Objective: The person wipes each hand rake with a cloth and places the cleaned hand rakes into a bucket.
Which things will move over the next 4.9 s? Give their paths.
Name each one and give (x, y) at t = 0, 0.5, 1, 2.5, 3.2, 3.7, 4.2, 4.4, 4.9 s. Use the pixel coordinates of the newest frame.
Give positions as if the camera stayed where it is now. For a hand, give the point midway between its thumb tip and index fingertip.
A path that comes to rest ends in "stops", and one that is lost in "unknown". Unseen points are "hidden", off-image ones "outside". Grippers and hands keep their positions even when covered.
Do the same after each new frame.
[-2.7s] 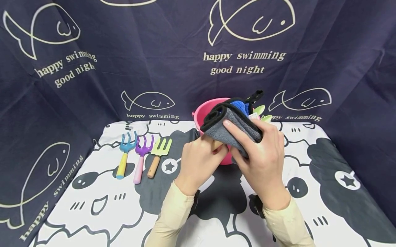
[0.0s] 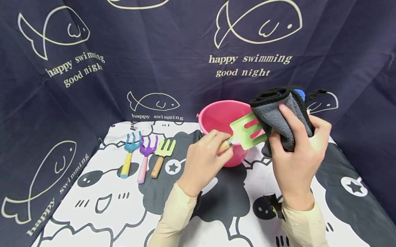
gray and blue cloth: (282, 115) (279, 116) hidden (271, 116) (269, 117) (272, 117) (271, 117) (267, 118) (262, 120)
green hand rake with wooden handle: (239, 136) (234, 133) (227, 126) hidden (230, 138) stops
green hand rake with wooden handle: (162, 156) (162, 156) (162, 156) (162, 156) (163, 155) (163, 155) (163, 155) (162, 155) (165, 135)
left hand: (233, 143) (227, 142) (230, 133) (244, 128) (177, 143) (163, 158) (164, 159) (167, 157) (168, 138)

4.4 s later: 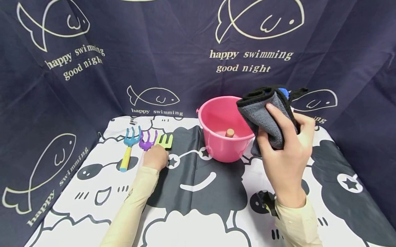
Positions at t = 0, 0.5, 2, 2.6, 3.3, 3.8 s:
gray and blue cloth: (267, 114) (261, 116) (232, 125) (231, 124) (233, 124) (239, 123)
green hand rake with wooden handle: (161, 150) (164, 130) (232, 130) (231, 130) (232, 130) (233, 134)
left hand: (166, 153) (168, 133) (222, 146) stops
right hand: (272, 117) (266, 121) (238, 135) (237, 136) (240, 135) (245, 132)

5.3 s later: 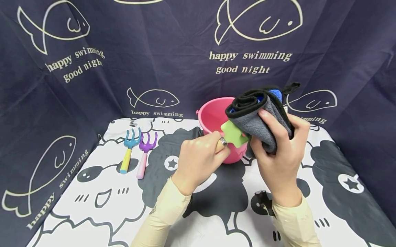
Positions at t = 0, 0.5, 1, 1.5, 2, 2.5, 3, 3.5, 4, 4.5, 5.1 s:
gray and blue cloth: (259, 117) (269, 113) (277, 111) (286, 111) (288, 113) (259, 122) (232, 126) (230, 125) (232, 126) (233, 125) (238, 123)
green hand rake with wooden handle: (230, 137) (231, 137) (230, 136) (228, 132) (228, 128) (227, 132) stops
left hand: (220, 148) (220, 147) (221, 147) (221, 143) (222, 140) (219, 136) (218, 142) (218, 145) (219, 144) (217, 144) (217, 140)
right hand: (266, 122) (275, 117) (282, 116) (292, 116) (293, 119) (266, 129) (238, 135) (236, 133) (237, 133) (238, 133) (242, 129)

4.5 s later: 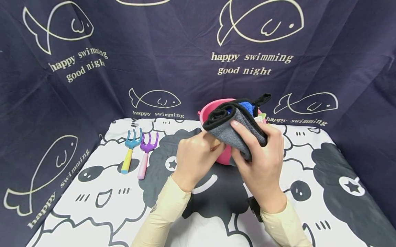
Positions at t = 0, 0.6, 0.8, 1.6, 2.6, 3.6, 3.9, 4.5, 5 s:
gray and blue cloth: (235, 125) (240, 122) (243, 122) (254, 119) (274, 114) (277, 120) (255, 124) (220, 134) (220, 132)
right hand: (240, 132) (245, 129) (249, 128) (260, 124) (281, 117) (284, 125) (260, 133) (222, 146) (220, 145)

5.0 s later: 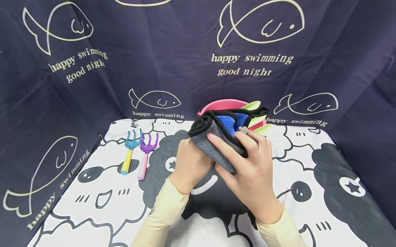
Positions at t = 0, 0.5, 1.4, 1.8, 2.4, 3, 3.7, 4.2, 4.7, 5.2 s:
gray and blue cloth: (220, 134) (222, 135) (230, 132) (232, 132) (235, 130) (239, 130) (263, 124) (273, 120) (277, 119) (281, 118)
left hand: (218, 141) (221, 142) (221, 151) (222, 151) (224, 149) (225, 147) (222, 144) (222, 143) unknown
right hand: (221, 147) (223, 146) (227, 143) (233, 141) (237, 140) (242, 139) (263, 131) (274, 128) (279, 128) (283, 125)

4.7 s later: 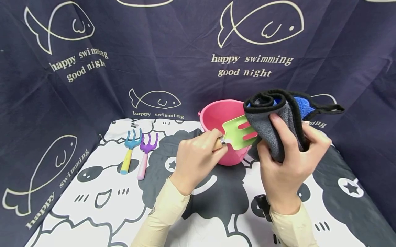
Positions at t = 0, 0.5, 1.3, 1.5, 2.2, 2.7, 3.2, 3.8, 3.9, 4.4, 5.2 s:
green hand rake with wooden handle: (231, 135) (228, 133) (224, 114) (227, 113) (226, 136) (227, 137) (227, 136) (224, 135) stops

